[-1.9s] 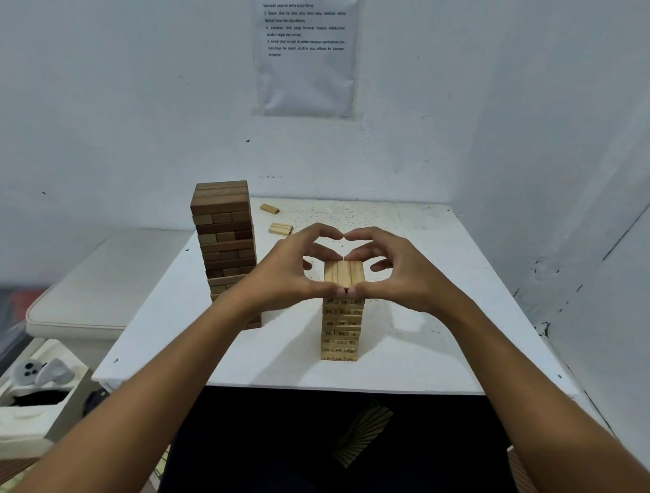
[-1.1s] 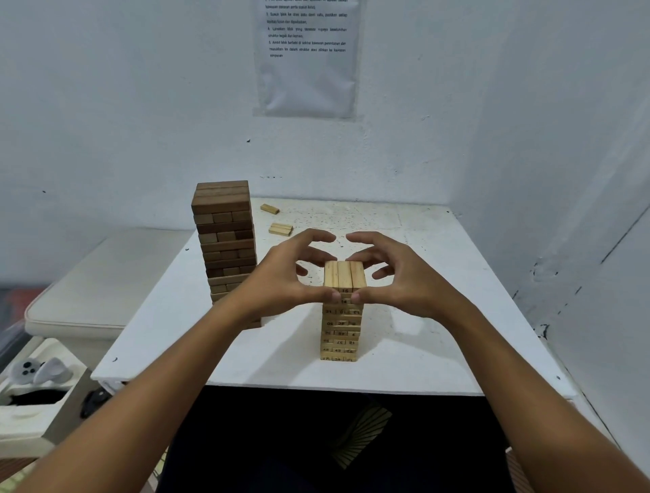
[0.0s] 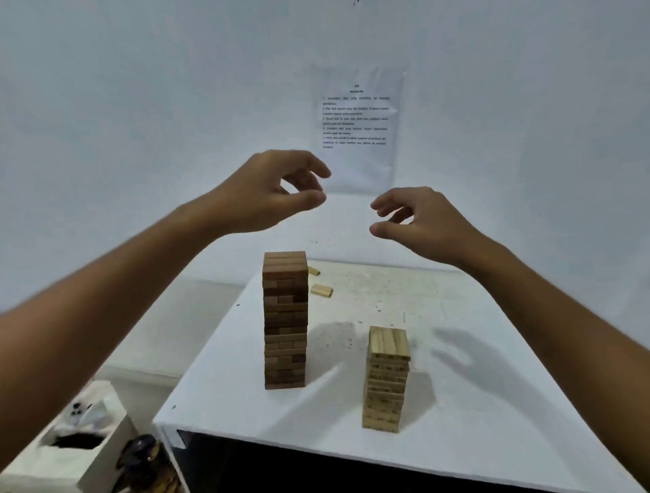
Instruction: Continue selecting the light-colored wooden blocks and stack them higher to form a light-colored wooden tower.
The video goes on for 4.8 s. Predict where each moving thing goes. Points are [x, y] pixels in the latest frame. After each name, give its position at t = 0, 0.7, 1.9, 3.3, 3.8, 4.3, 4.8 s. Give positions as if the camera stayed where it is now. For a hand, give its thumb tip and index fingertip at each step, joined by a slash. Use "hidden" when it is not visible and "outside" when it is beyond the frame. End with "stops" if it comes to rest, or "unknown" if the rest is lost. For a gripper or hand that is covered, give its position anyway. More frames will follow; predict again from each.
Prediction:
light wooden block: [313, 271] [313, 271] [283, 244] [501, 393] [484, 423] stops
light wooden block: [321, 293] [321, 293] [338, 298] [530, 399] [516, 433] [502, 434] [502, 434]
light wooden block: [323, 288] [323, 288] [339, 292] [538, 388] [520, 413] [512, 414] [520, 435]
left hand: [323, 194]/[329, 177] [297, 263]/[300, 256] [279, 247]/[279, 246] [508, 404]/[504, 373] [506, 439]/[486, 400] [503, 452]/[487, 406] [504, 458]/[499, 400]
right hand: [370, 226]/[370, 209] [330, 271]/[325, 266] [339, 304]/[337, 296] [534, 400]/[531, 383] [516, 430]/[519, 428] [502, 427]/[507, 419] [518, 440]/[517, 419]

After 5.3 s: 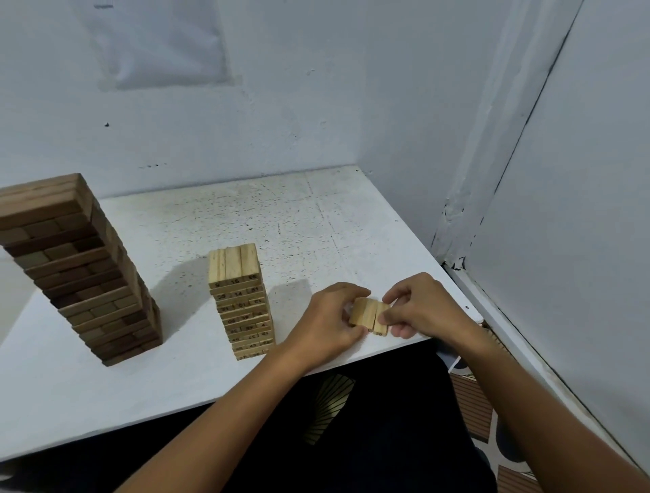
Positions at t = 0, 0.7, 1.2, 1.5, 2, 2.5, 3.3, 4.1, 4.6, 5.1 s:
light wooden block: [359, 310] [361, 304] [358, 304] [358, 304] [358, 303] [358, 304] [359, 303] [364, 310] [366, 255] [246, 218]
light wooden block: [370, 314] [362, 313] [361, 314] [360, 313] [359, 313] [360, 313] [360, 313] [366, 319] [369, 266] [250, 230]
light wooden block: [382, 319] [363, 323] [365, 324] [362, 325] [362, 324] [362, 323] [362, 323] [368, 330] [373, 280] [253, 244]
left hand: [366, 326]/[369, 291] [366, 329]/[367, 264] [336, 282]/[326, 255] [325, 278]/[322, 256] [354, 325]/[343, 269] [352, 328]/[342, 275] [352, 329]/[341, 275] [361, 337]/[350, 290] [361, 289]/[339, 243] [241, 256]/[217, 208]
right hand: [382, 321]/[385, 306] [364, 316]/[385, 320] [398, 261]/[381, 252] [395, 269]/[379, 247] [382, 307]/[374, 272] [373, 329]/[367, 271] [375, 331]/[368, 271] [379, 336]/[367, 294] [385, 281]/[370, 236] [272, 247]/[255, 200]

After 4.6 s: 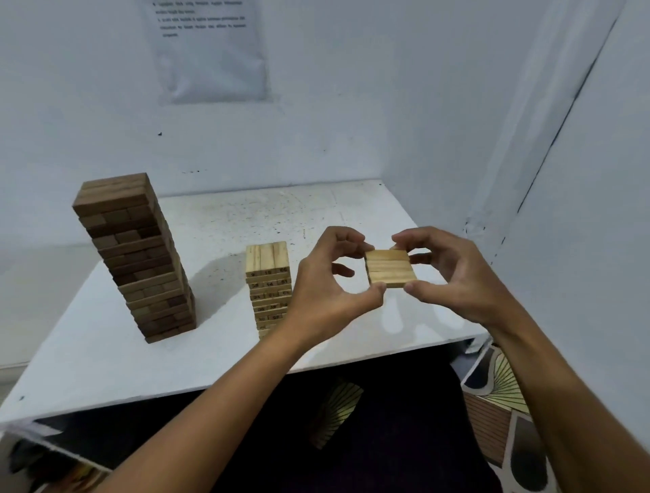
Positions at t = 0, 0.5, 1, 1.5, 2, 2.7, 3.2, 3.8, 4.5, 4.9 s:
light wooden block: [387, 255] [286, 215] [262, 235] [262, 241] stops
light wooden block: [389, 265] [288, 226] [264, 244] [263, 248] stops
light wooden block: [392, 278] [289, 237] [264, 253] [263, 258] stops
left hand: [381, 286]/[363, 243] [279, 247]/[261, 205] [257, 261]/[242, 225] [257, 267]/[245, 230] [262, 268]/[250, 232] [260, 266]/[241, 231] [233, 258]/[240, 230] [223, 267]/[240, 236] [258, 310]/[222, 256] [271, 350]/[242, 280]
right hand: [403, 280]/[391, 239] [305, 241]/[293, 201] [279, 261]/[266, 223] [275, 265]/[265, 226] [276, 271]/[265, 225] [274, 252]/[284, 226] [273, 256]/[286, 224] [272, 264]/[281, 234] [295, 321]/[314, 246] [287, 350]/[313, 261]

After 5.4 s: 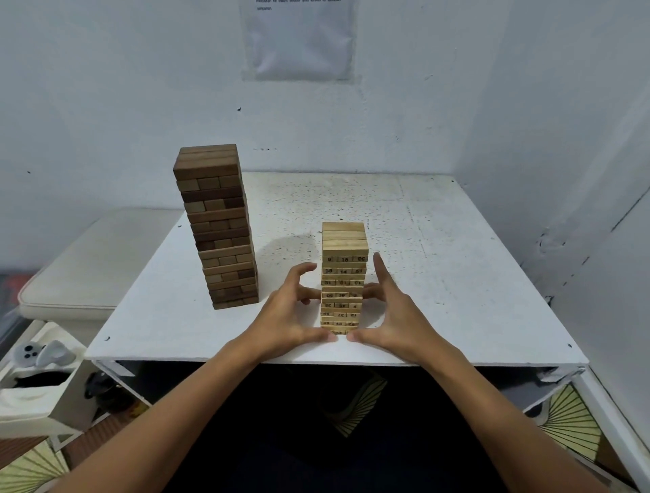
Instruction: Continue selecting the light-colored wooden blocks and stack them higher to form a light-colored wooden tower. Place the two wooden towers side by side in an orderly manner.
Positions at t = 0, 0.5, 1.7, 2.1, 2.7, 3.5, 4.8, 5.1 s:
light wooden block tower: [343, 281] [343, 280] [372, 256] [381, 238] [388, 218] [390, 210] stops
light wooden block: [343, 227] [343, 227] [373, 208] [381, 194] [389, 178] [392, 170] stops
light wooden block: [344, 235] [344, 235] [374, 215] [383, 201] [391, 184] [393, 176] stops
light wooden block: [345, 246] [345, 246] [375, 224] [384, 209] [393, 191] [395, 182] stops
left hand: [340, 336]/[318, 263] [339, 332]/[321, 258] [366, 306]/[345, 240] [376, 287]/[354, 227] [382, 266]/[363, 213] [383, 257]/[366, 209] [266, 341]/[263, 320] [221, 317]/[196, 273]
right hand: [342, 335]/[379, 248] [342, 335]/[369, 245] [367, 309]/[389, 230] [375, 289]/[393, 219] [381, 266]/[394, 210] [384, 257]/[392, 209] [297, 307]/[298, 275] [256, 304]/[268, 252]

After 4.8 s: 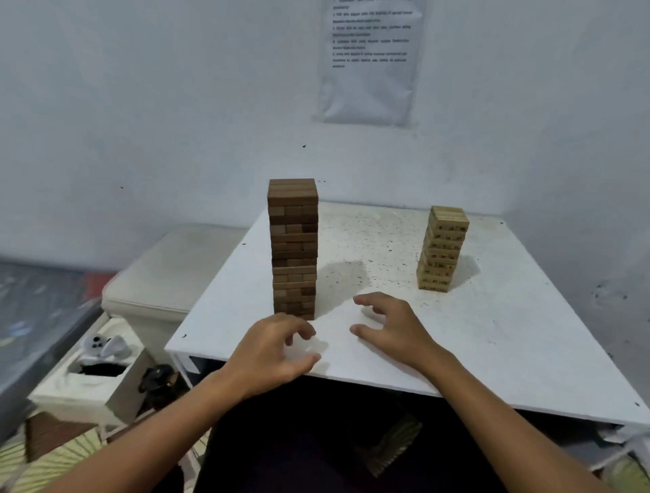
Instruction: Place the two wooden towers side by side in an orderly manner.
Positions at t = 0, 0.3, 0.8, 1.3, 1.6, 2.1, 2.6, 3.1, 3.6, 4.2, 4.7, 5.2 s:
dark wooden block tower: [294, 249] [294, 249] [295, 249] [295, 247] [294, 247] [295, 247] [298, 246] [314, 243] [341, 239] [349, 230] [350, 224] [350, 220]
left hand: [322, 356]/[320, 336] [280, 328]/[261, 287] [285, 321]/[276, 280] [288, 321]/[279, 285] [288, 319]/[281, 286] [288, 320]/[281, 286] [290, 318]/[284, 284] [305, 313]/[300, 279] [328, 308]/[324, 275] [336, 295]/[332, 264] [338, 286]/[334, 257] [339, 282]/[334, 253]
right hand: [350, 328]/[351, 298] [312, 321]/[324, 274] [303, 321]/[307, 279] [299, 321]/[305, 283] [298, 319]/[304, 283] [296, 316]/[304, 283] [299, 315]/[307, 283] [313, 310]/[323, 279] [336, 304]/[346, 273] [342, 290]/[352, 264] [344, 283]/[353, 259] [345, 279]/[354, 256]

